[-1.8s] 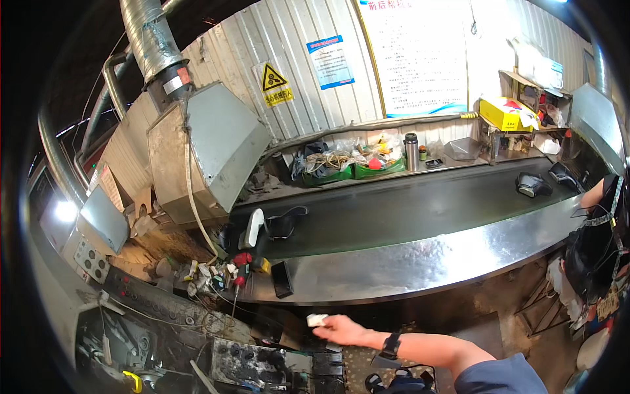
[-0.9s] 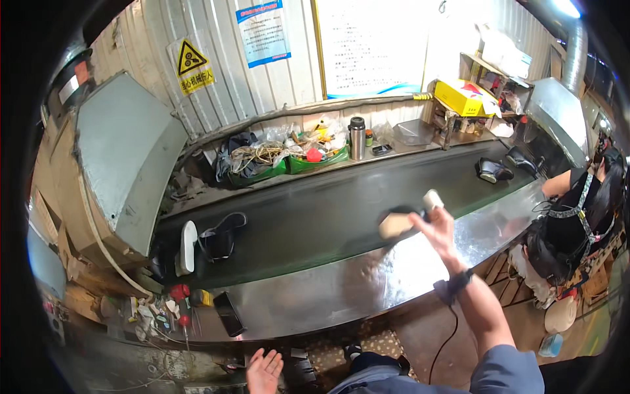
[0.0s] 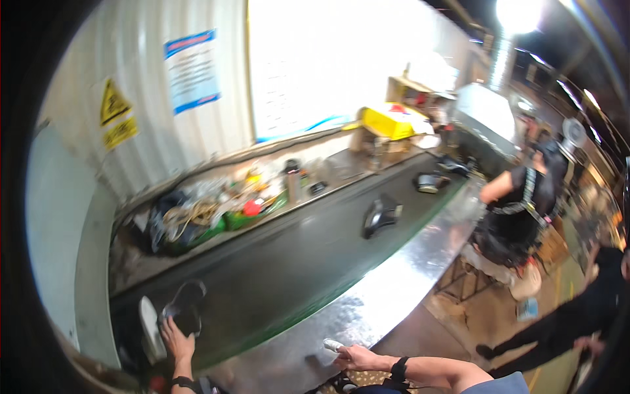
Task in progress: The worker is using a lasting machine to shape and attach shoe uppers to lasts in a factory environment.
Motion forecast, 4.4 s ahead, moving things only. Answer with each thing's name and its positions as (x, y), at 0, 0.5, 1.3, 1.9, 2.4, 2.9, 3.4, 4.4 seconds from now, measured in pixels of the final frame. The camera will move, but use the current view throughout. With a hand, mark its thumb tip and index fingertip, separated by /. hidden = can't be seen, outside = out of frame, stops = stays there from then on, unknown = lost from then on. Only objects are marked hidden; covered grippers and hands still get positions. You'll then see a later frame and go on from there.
black leather shoe upper: (184, 309) (288, 327) (308, 329) (339, 326) (295, 364) (318, 371) (310, 378) hidden
pale green shoe last: (151, 328) (162, 330) (187, 332) (288, 359) (325, 381) (345, 384) (350, 388) hidden
left hand: (191, 334)/(172, 318) (199, 301)/(193, 288) (196, 355)/(186, 335) (343, 388)/(342, 385) (254, 339)/(253, 341) (295, 349)/(267, 353) (277, 361)/(273, 368) unknown
right hand: (338, 363)/(341, 353) (300, 342)/(314, 337) (337, 333)/(337, 326) (378, 327)/(374, 322) (328, 393)/(327, 371) (357, 391)/(342, 367) outside/(339, 369) unknown

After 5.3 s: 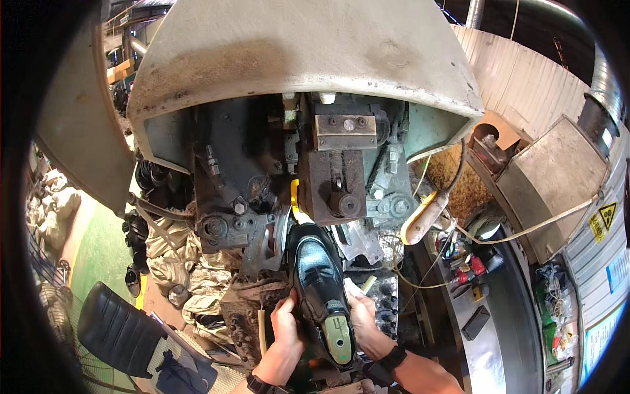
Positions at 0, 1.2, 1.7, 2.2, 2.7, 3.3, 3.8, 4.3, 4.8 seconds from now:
black leather shoe upper: (319, 284) (320, 282) (320, 282) (320, 282) (320, 282) (322, 277) (320, 278) (325, 297) (325, 297)
left hand: (292, 292)/(299, 295) (247, 307)/(241, 297) (242, 331)/(233, 319) (231, 344)/(225, 337) (275, 305)/(277, 297) (297, 293)/(320, 283) (303, 311)/(299, 293) (303, 325)/(300, 319) (297, 319)/(292, 318)
right hand: (345, 288)/(341, 289) (382, 293)/(378, 290) (420, 313)/(419, 312) (384, 337)/(387, 335) (375, 292)/(366, 291) (352, 297)/(334, 296) (374, 319)/(381, 321) (367, 328)/(371, 327) (366, 329)/(368, 327)

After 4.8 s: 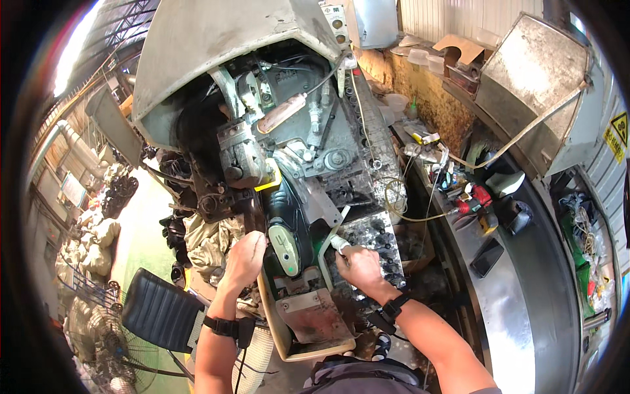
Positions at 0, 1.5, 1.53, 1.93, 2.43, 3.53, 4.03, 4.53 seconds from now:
black leather shoe upper: (285, 219) (293, 225) (292, 225) (288, 218) (289, 227) (358, 291) (513, 346) outside
pale green shoe last: (283, 249) (285, 248) (284, 249) (282, 244) (287, 253) (368, 367) (533, 362) (575, 367)
left hand: (263, 239)/(263, 242) (273, 212)/(291, 219) (273, 213)/(291, 221) (275, 223)/(289, 223) (279, 219)/(299, 222) (319, 258)/(327, 236) (447, 321)/(450, 311) (457, 299)/(455, 294)
right hand: (339, 255)/(344, 254) (342, 257)/(348, 261) (342, 257)/(347, 260) (341, 258)/(344, 254) (324, 258)/(340, 244) (374, 364)/(411, 327) (535, 363)/(535, 361) (509, 330)/(505, 331)

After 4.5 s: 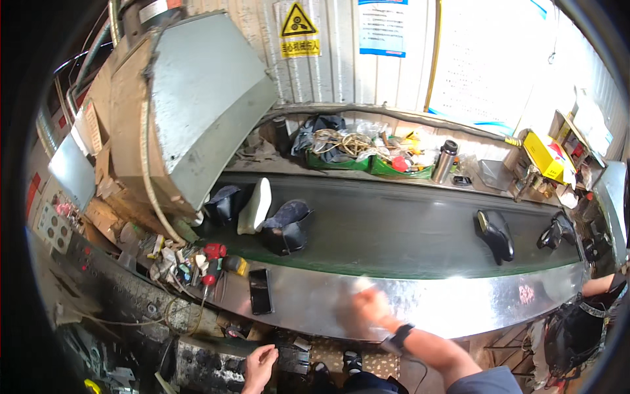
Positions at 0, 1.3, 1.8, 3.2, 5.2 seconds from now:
black leather shoe upper: (286, 228) hidden (377, 280) (366, 311) (247, 377)
pale green shoe last: (255, 207) hidden hidden (365, 336) outside
left hand: (277, 350)/(275, 345) (342, 214)/(343, 194) (287, 247)/(287, 212) (345, 259)/(341, 263) (165, 370)/(170, 369)
right hand: (365, 296)/(365, 298) (399, 307)/(393, 307) (397, 298)/(402, 290) (369, 346)/(397, 319) (244, 387)/(245, 382)

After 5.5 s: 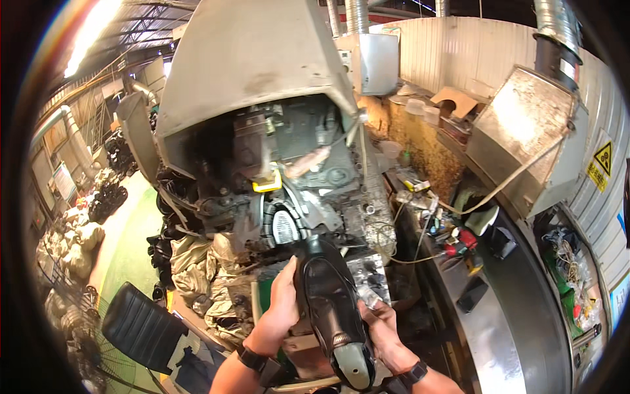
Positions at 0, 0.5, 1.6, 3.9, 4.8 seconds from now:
black leather shoe upper: (330, 303) (282, 252) (295, 251) (284, 249) (284, 249)
pale green shoe last: (352, 365) (312, 303) (320, 305) (287, 273) (287, 273)
left hand: (295, 256)/(315, 255) (261, 252)/(277, 251) (274, 261)/(284, 265) (292, 296)/(294, 286) (307, 332)/(307, 322)
right hand: (360, 302)/(355, 304) (308, 263)/(305, 261) (316, 251)/(316, 249) unknown

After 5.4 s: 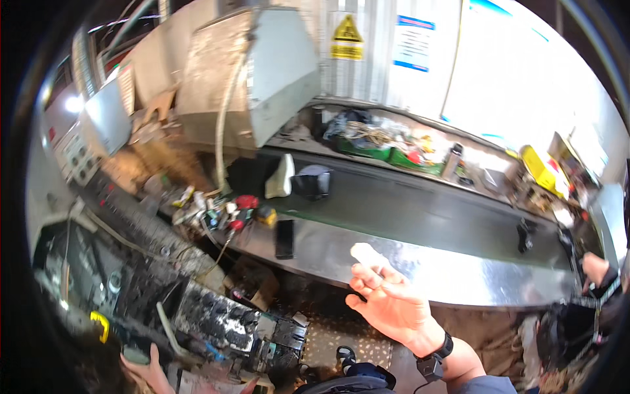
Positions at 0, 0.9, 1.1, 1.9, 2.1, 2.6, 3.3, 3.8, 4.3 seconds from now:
black leather shoe upper: (136, 335) hidden hidden hidden hidden (439, 271) (483, 232) stops
pale green shoe last: (136, 356) hidden hidden hidden hidden (440, 269) (483, 234) stops
left hand: (143, 348)/(118, 351) (216, 280)/(203, 269) (216, 291)/(205, 281) (280, 279)/(279, 272) (311, 277)/(311, 272) (407, 275)/(408, 268) (439, 251)/(441, 245) (460, 292)/(464, 291) (482, 326)/(488, 327)
right hand: (388, 284)/(373, 259) (424, 354)/(428, 349) (439, 348)/(442, 344) (546, 338)/(550, 352) (538, 338)/(539, 347) (443, 359)/(446, 364) (557, 378)/(569, 341) (556, 369)/(562, 339) outside/(517, 386)

